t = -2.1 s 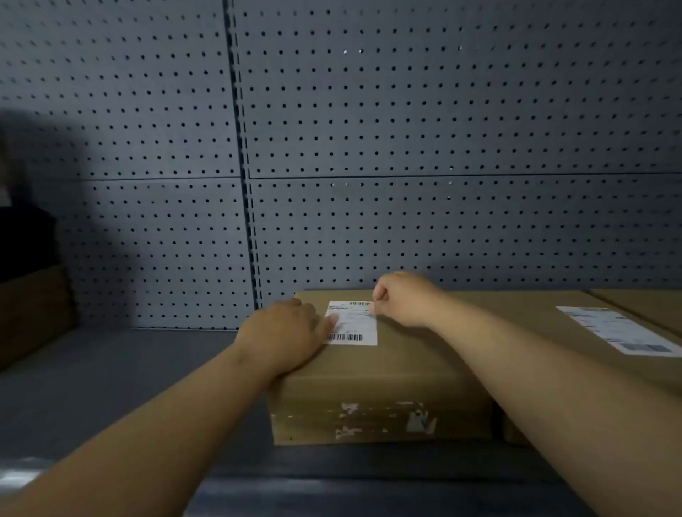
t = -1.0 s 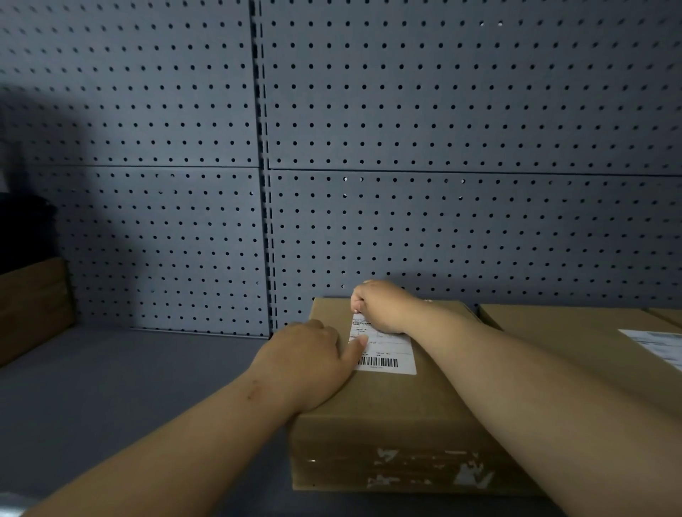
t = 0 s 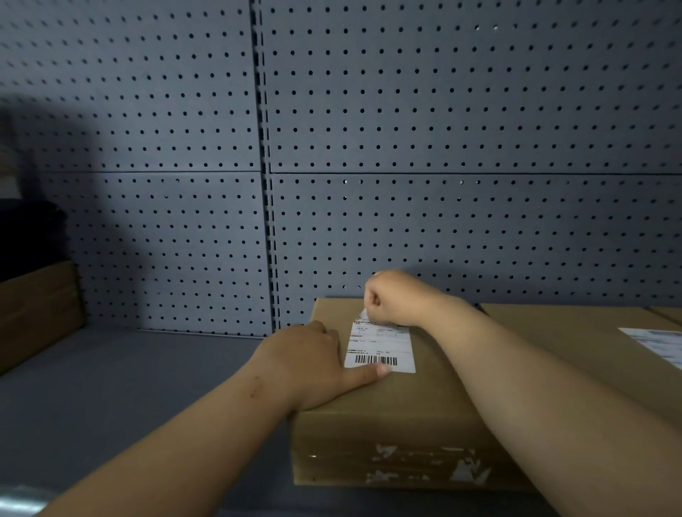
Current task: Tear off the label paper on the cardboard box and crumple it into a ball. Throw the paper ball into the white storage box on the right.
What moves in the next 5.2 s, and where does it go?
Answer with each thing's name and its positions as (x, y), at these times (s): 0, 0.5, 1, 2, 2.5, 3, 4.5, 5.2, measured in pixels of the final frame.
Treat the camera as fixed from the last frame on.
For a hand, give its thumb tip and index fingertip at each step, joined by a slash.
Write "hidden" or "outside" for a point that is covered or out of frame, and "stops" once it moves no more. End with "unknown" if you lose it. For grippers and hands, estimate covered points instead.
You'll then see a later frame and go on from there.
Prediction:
white shipping label: (380, 343) (381, 344) (380, 344) (345, 264) (332, 248) (292, 243) (316, 295) (326, 293)
left hand: (388, 371)/(336, 352) (388, 392)/(342, 360) (386, 392)/(343, 341) (382, 271)/(358, 230) (348, 221)/(360, 233) (288, 254)/(310, 222) (322, 312)/(321, 263) (327, 293)/(314, 274)
right hand: (381, 305)/(389, 317) (362, 316)/(359, 316) (353, 316)/(355, 318) (364, 232)/(359, 233) (372, 268)/(353, 235) (391, 312)/(385, 303) (344, 338)/(341, 342) (358, 378)/(350, 378)

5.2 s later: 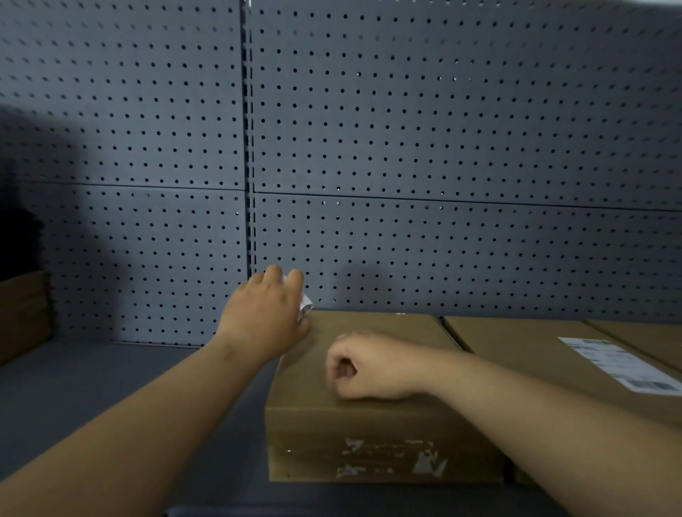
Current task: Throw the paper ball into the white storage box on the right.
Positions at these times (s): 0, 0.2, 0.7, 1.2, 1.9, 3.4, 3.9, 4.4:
white shipping label: (304, 304) (301, 302) (311, 307) (302, 309) (288, 317) (395, 298) outside outside
left hand: (304, 304)/(292, 286) (299, 307)/(285, 290) (296, 330)/(283, 309) (298, 324)/(283, 303) (277, 344)/(263, 321) (400, 294)/(385, 265) outside/(665, 252) outside
right hand: (331, 381)/(324, 381) (374, 363)/(373, 367) (374, 385)/(375, 393) (359, 354)/(357, 358) (319, 326)/(325, 331) (438, 319)/(437, 325) outside outside

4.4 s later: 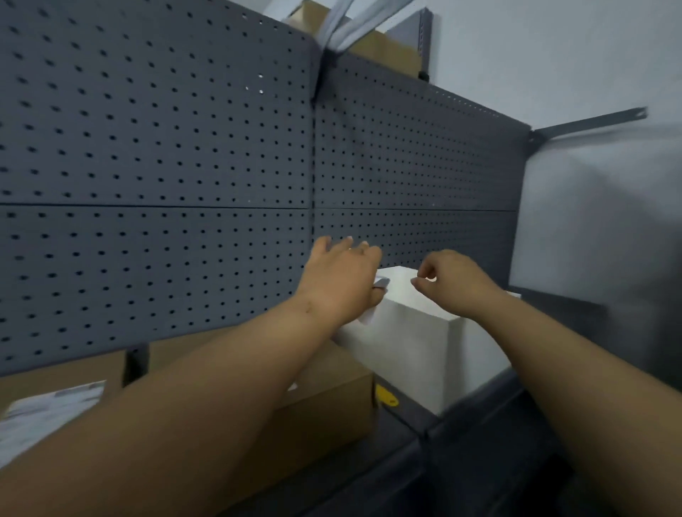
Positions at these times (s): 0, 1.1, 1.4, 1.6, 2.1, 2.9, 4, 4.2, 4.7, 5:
white shipping label: (379, 286) (431, 302) (441, 305) (423, 305) (423, 311) hidden (477, 300) (481, 303) (423, 302) (423, 301)
left hand: (386, 275)/(369, 262) (437, 275)/(420, 279) (420, 284)/(423, 272) (420, 296)/(416, 286) (418, 290)/(415, 290) (402, 272)/(395, 284) (356, 274)/(340, 287) (350, 274)/(336, 288) (329, 275)/(315, 288) (326, 275)/(311, 289)
right hand: (410, 276)/(417, 275) (458, 272)/(460, 269) (457, 273)/(458, 271) (456, 273)/(458, 270) (455, 278)/(455, 274) (445, 278)/(444, 275) (481, 287)/(489, 294) (463, 273)/(467, 288) (432, 277)/(415, 280) (423, 282)/(424, 282)

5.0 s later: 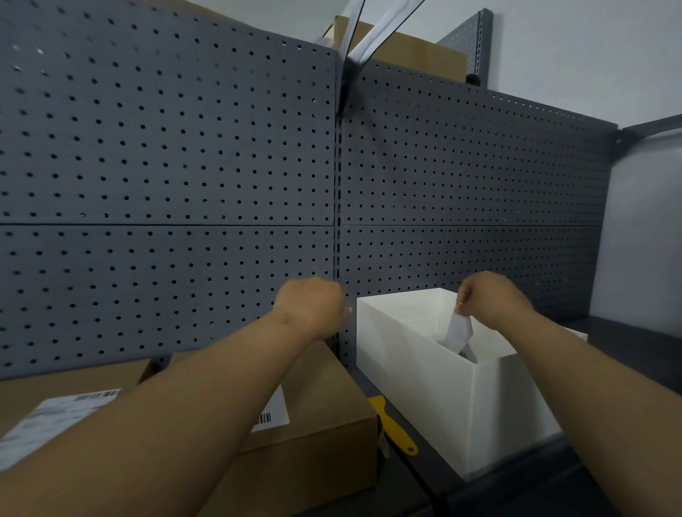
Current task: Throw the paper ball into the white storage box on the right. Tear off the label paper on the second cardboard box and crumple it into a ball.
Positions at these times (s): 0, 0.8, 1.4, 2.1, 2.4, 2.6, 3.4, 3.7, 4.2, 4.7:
white shipping label: (55, 422) (55, 422) (55, 422) (55, 422) (55, 422) (55, 422) (58, 439) (75, 433) (63, 438) (66, 432)
left hand: (344, 297)/(323, 312) (263, 300)/(241, 316) outside outside outside outside outside outside outside outside
right hand: (460, 310)/(460, 311) (320, 258)/(324, 272) (71, 359)/(82, 371) (147, 373)/(139, 394) (152, 375)/(159, 381) (154, 379)/(133, 397) (130, 384)/(109, 390) (93, 385)/(119, 386) (110, 384)/(98, 397) (104, 370)/(123, 382)

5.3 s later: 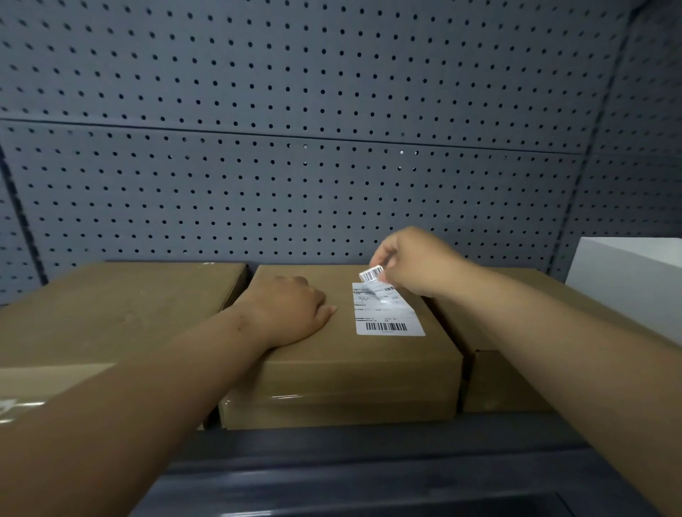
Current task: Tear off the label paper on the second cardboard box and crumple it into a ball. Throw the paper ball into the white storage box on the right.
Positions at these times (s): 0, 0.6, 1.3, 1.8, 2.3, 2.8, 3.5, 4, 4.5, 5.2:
white shipping label: (385, 305) (386, 290) (360, 239) (333, 228) (236, 270) (244, 280) (250, 280) (255, 280) (253, 281) (320, 234)
torn triangular label scrap: hidden (365, 302) (365, 302) (365, 302) (359, 304) (356, 319) (356, 295) (386, 262) (387, 205) hidden
left hand: (338, 297)/(321, 303) (337, 297)/(320, 304) (317, 206)/(338, 237) (305, 227)/(332, 227) (318, 257)/(306, 259) (316, 275)/(310, 279) (325, 277)/(311, 289) (332, 278)/(315, 289) (335, 279)/(314, 278) (329, 228)/(312, 233)
right hand: (382, 273)/(373, 274) (369, 234)/(357, 235) (361, 210)/(345, 205) (369, 219)/(357, 211) (356, 328)/(356, 327) (363, 315)/(373, 326) (351, 310)/(356, 314) (394, 223)/(399, 229) (405, 200)/(405, 205) (370, 241)/(373, 219)

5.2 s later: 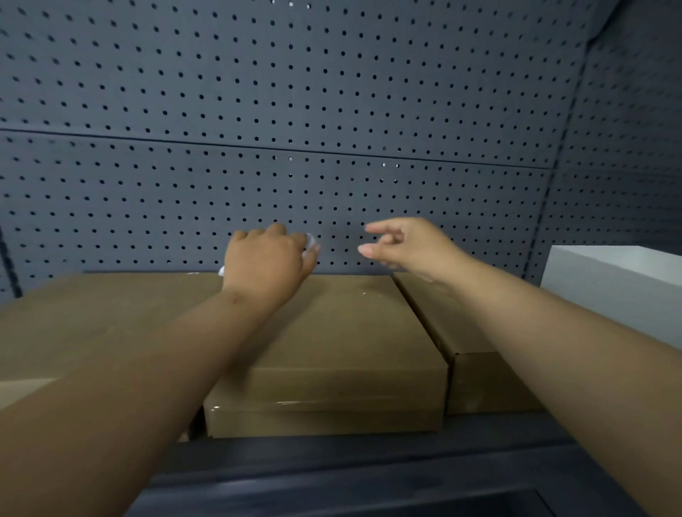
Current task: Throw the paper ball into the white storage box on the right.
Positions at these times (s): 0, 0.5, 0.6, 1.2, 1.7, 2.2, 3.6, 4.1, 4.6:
white shipping label: (307, 244) (316, 270) (318, 273) (313, 273) (314, 279) stops
left hand: (315, 238)/(298, 243) (300, 266)/(318, 254) (304, 273)/(315, 264) (319, 270)/(307, 268) (317, 272)/(305, 271) (318, 272)/(307, 270) (318, 274)/(311, 270) (321, 275)/(311, 271) (317, 277)/(306, 276)
right hand: (355, 251)/(357, 229) (383, 291)/(401, 305) (383, 290)/(397, 297) (376, 286)/(378, 289) (377, 288)/(380, 292) (379, 286)/(385, 290) (387, 282)/(388, 286) (363, 286)/(367, 287) (378, 278)/(377, 284)

